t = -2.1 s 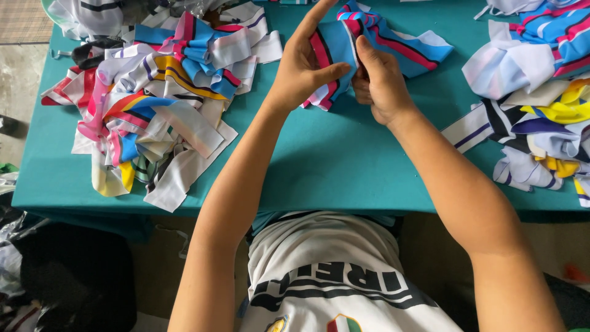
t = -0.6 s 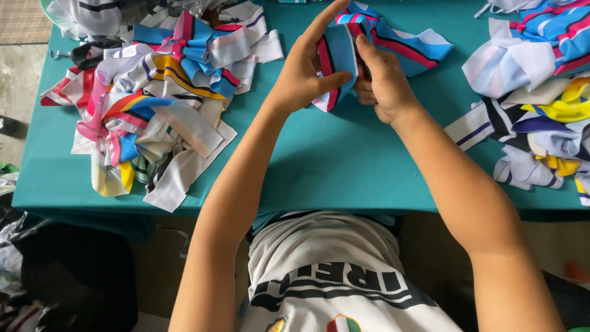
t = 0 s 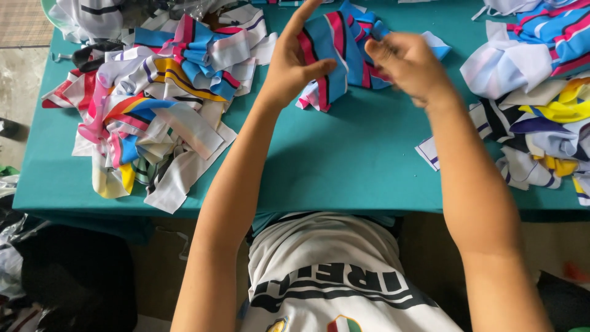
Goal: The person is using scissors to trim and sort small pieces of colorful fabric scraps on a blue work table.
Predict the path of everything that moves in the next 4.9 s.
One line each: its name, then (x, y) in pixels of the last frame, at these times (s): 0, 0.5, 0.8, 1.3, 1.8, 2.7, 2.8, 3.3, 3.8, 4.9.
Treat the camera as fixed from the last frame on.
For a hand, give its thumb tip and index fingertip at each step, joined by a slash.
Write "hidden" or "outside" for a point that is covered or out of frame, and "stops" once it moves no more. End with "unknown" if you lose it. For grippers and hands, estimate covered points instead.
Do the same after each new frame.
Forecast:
blue and pink striped fabric piece: (360, 48) (379, 13) (366, 35) (377, 34) (376, 36) (376, 36) (377, 36) (379, 37) (380, 38) (375, 35)
small green thread snips: (410, 39) (454, 9) (417, 31) (354, 68) (356, 68) (357, 68) (358, 68) hidden hidden hidden
left hand: (336, 61)/(318, 2) (294, 17)/outside (321, 45)/(319, 7) (344, 60)/(333, 4) (346, 56)/(329, 1) (346, 57)/(329, 0) (346, 56)/outside (347, 61)/(333, 2) (348, 65)/(335, 5) (344, 66)/(333, 4)
right hand: (367, 46)/(378, 64) (448, 5)/outside (378, 33)/(384, 52) (353, 44)/(362, 77) (356, 43)/(364, 78) (358, 44)/(365, 76) (358, 43)/(366, 77) (358, 42)/(370, 75) (358, 41)/(369, 75) (373, 35)/(369, 70)

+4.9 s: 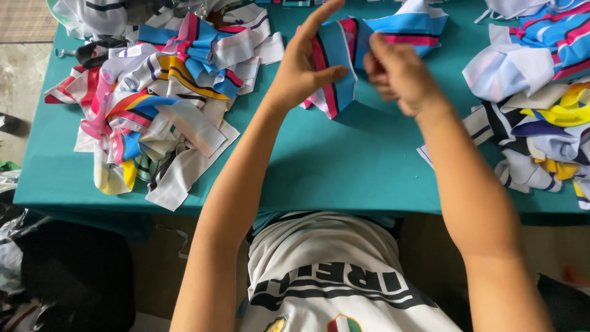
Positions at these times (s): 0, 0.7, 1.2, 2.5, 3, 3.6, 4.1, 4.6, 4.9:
blue and pink striped fabric piece: (378, 37) (399, 22) (378, 45) (397, 47) stops
small blue and pink fabric offcut: (332, 81) (320, 76) (321, 81) (328, 75) (327, 76) (328, 75) (331, 76) stops
small green thread snips: hidden (487, 13) (401, 33) (358, 69) (357, 69) (358, 68) hidden hidden hidden
left hand: (347, 67)/(337, 5) (307, 31)/outside (315, 44)/(331, 29) (343, 54)/(337, 9) (340, 53)/(336, 7) (343, 56)/(338, 7) (347, 60)/(343, 9) stops
right hand: (376, 37)/(371, 72) (485, 9)/outside (394, 35)/(402, 35) (358, 44)/(361, 77) (356, 45)/(362, 77) (359, 44)/(365, 76) (359, 44)/(370, 74) stops

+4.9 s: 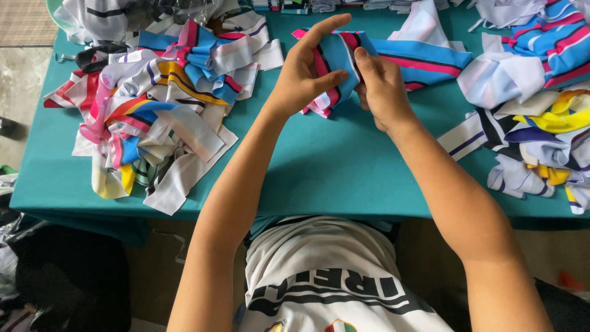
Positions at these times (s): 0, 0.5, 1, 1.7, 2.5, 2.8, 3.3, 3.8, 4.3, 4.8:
blue and pink striped fabric piece: (396, 55) (397, 55) (397, 56) (377, 60) (383, 46) (384, 49) (389, 49) stops
small blue and pink fabric offcut: (332, 85) (333, 85) (330, 84) (310, 91) (311, 82) (314, 76) (321, 77) (322, 78) stops
small green thread snips: hidden hidden hidden hidden hidden (339, 74) (346, 72) (347, 72) stops
left hand: (348, 71)/(344, 19) (347, 75)/(346, 21) (344, 78)/(346, 24) (292, 37)/(296, 15) (302, 38)/(297, 5) (324, 54)/(309, 6) (331, 56)/(314, 7) (332, 57)/(312, 5) (336, 59)/(316, 4) (342, 61)/(318, 4)
right hand: (358, 51)/(369, 81) (360, 49)/(369, 80) (358, 49)/(361, 81) (409, 39)/(411, 42) (370, 42)/(355, 70) (345, 57)/(337, 89) (347, 53)/(348, 85) (349, 53)/(353, 85) (351, 52)/(355, 85) (354, 50)/(359, 81)

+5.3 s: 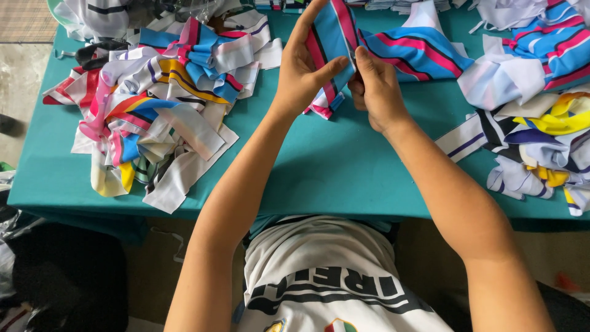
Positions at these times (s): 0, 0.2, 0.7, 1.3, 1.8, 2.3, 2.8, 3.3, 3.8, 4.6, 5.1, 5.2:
small blue and pink fabric offcut: (330, 78) (330, 79) (331, 79) (333, 79) (333, 80) (335, 80) (339, 83) (340, 83) (341, 84) (334, 94) stops
small green thread snips: (355, 67) (355, 68) (355, 68) (358, 69) (360, 69) (362, 69) (364, 69) (366, 69) (367, 68) (357, 69) (364, 73) (364, 74)
left hand: (345, 59)/(322, 2) (345, 58)/(322, 2) (345, 60)/(323, 2) (347, 63)/(326, 5) (348, 64)/(329, 6) (351, 71)/(338, 9) (355, 75)/(345, 12) (355, 75)/(345, 12) (356, 78)/(347, 13) (347, 53)/(346, 44) (338, 51)/(333, 54) (341, 60)/(335, 62)
right hand: (359, 50)/(362, 82) (359, 49)/(363, 84) (359, 48)/(362, 81) (361, 48)/(366, 81) (362, 48)/(366, 78) (366, 45)/(367, 79) (370, 44)/(369, 78) (372, 43)/(368, 79) (374, 42)/(367, 77) (361, 48)/(352, 81) (364, 63)/(352, 82) (363, 65)/(350, 85)

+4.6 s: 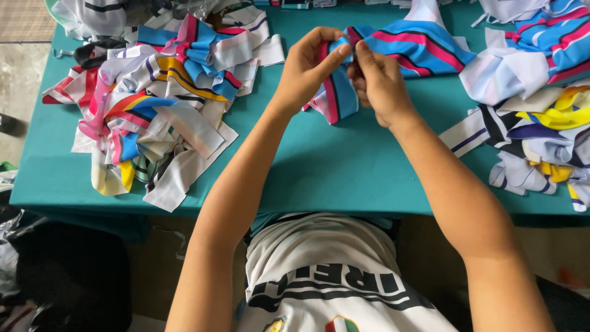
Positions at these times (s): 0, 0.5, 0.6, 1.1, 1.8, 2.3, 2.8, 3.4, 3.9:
small green thread snips: (357, 65) (364, 69) (364, 70) (368, 76) (364, 69) (364, 71) (368, 74) stops
left hand: (347, 49)/(345, 40) (337, 47)/(332, 50) (341, 56)/(335, 57) (342, 70)/(353, 53) (344, 67)/(350, 52) (345, 66)/(351, 52) (346, 70)/(352, 38) (344, 75)/(353, 42) (343, 77)/(354, 43)
right hand: (361, 43)/(352, 77) (364, 58)/(352, 78) (363, 60)/(350, 81) (365, 63)/(354, 86) (364, 62)/(353, 85) (361, 62)/(354, 82) stops

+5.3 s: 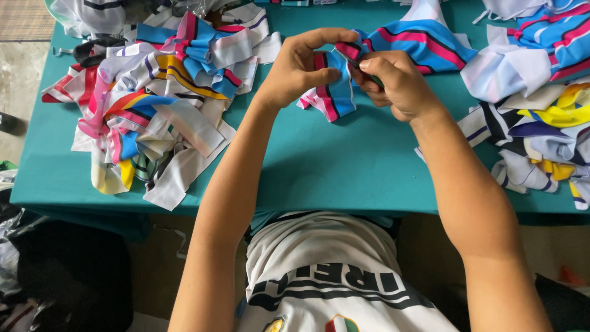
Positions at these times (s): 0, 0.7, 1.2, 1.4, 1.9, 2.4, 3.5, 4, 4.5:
blue and pink striped fabric piece: (408, 44) (408, 44) (408, 44) (408, 44) (415, 43) (401, 27) (375, 54) (351, 63) (345, 66)
small blue and pink fabric offcut: (333, 90) (332, 91) (333, 91) (333, 91) (331, 92) (334, 88) (200, 36) stops
small green thread snips: (369, 74) (369, 74) (369, 73) (369, 73) (369, 53) (415, 32) hidden (409, 31) (400, 46)
left hand: (340, 73)/(353, 38) (342, 77)/(357, 39) (343, 79)/(358, 42) (343, 79)/(359, 43) (333, 70)/(351, 24) (333, 104)/(338, 80) (314, 54)/(336, 37) (289, 41)/(263, 13) (331, 80)/(307, 89)
right hand: (362, 63)/(359, 84) (361, 62)/(362, 83) (361, 61)/(362, 82) (362, 61)/(359, 81) (372, 46)/(364, 69) (402, 30)/(406, 30) (362, 72)/(366, 43) (393, 44)/(409, 34) (384, 50)/(394, 63)

